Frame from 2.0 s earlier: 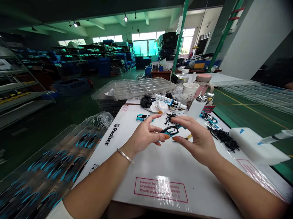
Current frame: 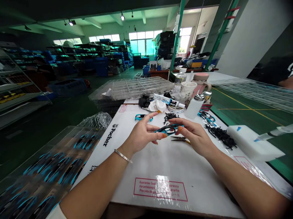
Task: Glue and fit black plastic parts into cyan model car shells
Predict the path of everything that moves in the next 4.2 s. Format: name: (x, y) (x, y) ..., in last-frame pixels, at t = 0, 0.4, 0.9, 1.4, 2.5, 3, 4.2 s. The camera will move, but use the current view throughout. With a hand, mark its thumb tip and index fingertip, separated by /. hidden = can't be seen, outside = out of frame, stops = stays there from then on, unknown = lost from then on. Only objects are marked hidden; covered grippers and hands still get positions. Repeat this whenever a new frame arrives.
cyan model car shell: (169, 130) (170, 131) (170, 131) (170, 132) (151, 112) (157, 123) (171, 133)
left hand: (167, 135)/(157, 113) (169, 135)/(158, 114) (170, 137)/(161, 115) (171, 137)/(161, 115) (151, 119)/(141, 104) (154, 131)/(152, 105) (162, 134)/(174, 122)
right hand: (177, 126)/(169, 122) (176, 130)/(173, 125) (173, 135)/(172, 136) (174, 135)/(173, 138) (172, 124)/(167, 125) (179, 114)/(174, 112) (170, 124)/(170, 125)

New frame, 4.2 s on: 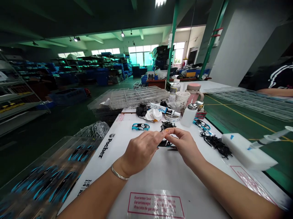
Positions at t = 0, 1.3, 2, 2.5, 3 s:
left hand: (156, 144)/(167, 132) (157, 145)/(168, 136) (157, 145)/(168, 137) (157, 146)/(169, 138) (157, 145)/(166, 137)
right hand: (164, 134)/(165, 135) (170, 131)/(169, 134) (167, 137)/(167, 140) (166, 137)/(167, 141) (164, 138)/(164, 143)

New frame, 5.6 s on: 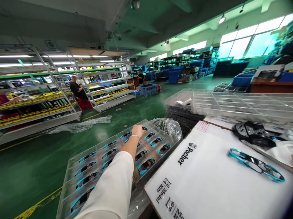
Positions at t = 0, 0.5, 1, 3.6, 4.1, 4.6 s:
left hand: (145, 129)/(143, 127) (150, 130)/(149, 128) (243, 158)/(244, 143) unknown

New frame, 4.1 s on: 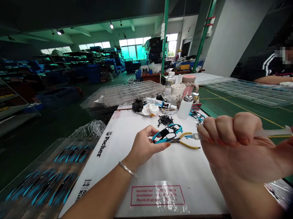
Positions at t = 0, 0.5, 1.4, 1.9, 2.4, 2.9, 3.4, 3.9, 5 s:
cyan model car shell: (168, 133) (171, 135) (171, 136) (172, 137) (171, 136) (171, 136) (169, 135) (174, 143) (179, 145)
glue syringe with blue tip: (238, 134) (233, 146) (228, 148) (228, 147) (227, 147) (227, 146) (231, 143) (233, 128) (216, 132)
left hand: (171, 145)/(160, 136) (175, 147)/(163, 138) (176, 148)/(165, 140) (176, 148)/(165, 140) (175, 147)/(164, 139) (175, 147)/(164, 140) (172, 145)/(163, 138) (164, 145)/(172, 140) (169, 146)/(178, 146)
right hand: outside/(245, 143) outside/(237, 160) (274, 140)/(234, 160) (267, 138)/(233, 159) (275, 140)/(236, 160) (272, 140)/(234, 159) outside/(242, 155) (292, 111)/(249, 132) (242, 116)/(232, 136)

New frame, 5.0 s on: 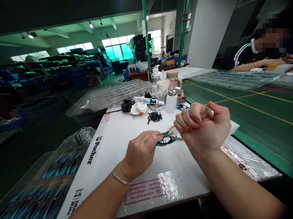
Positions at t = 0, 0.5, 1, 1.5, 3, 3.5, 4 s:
cyan model car shell: (165, 139) (164, 139) (164, 139) (157, 135) (150, 127) (146, 124) (142, 122)
glue syringe with blue tip: (192, 122) (195, 122) (195, 122) (241, 110) (213, 114) stops
left hand: (156, 142)/(162, 140) (154, 141)/(161, 139) (154, 141)/(162, 139) (152, 140)/(153, 131) (150, 136)/(145, 124) unknown
right hand: (206, 104)/(202, 123) (209, 104)/(204, 123) (210, 102)/(204, 123) (278, 83)/(238, 115) (196, 126)/(200, 128) unknown

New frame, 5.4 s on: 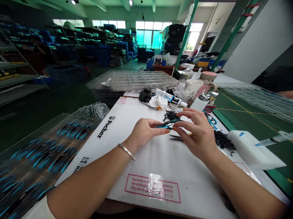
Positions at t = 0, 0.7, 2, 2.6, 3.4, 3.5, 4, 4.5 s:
cyan model car shell: (168, 124) (165, 128) (169, 129) (168, 130) (171, 128) (172, 128) (166, 118) (165, 121)
left hand: (171, 131)/(168, 126) (171, 133)/(167, 129) (171, 131)/(166, 131) (169, 132)/(166, 129) (173, 135)/(168, 124) (173, 135)/(168, 123) (164, 123)/(160, 114) (166, 128)/(160, 115)
right hand: (176, 126)/(174, 126) (178, 129)/(173, 130) (176, 132)/(173, 132) (174, 132)/(170, 133) (173, 131)/(172, 122) (175, 131)/(174, 118) (183, 124)/(178, 118) (184, 127)/(180, 126)

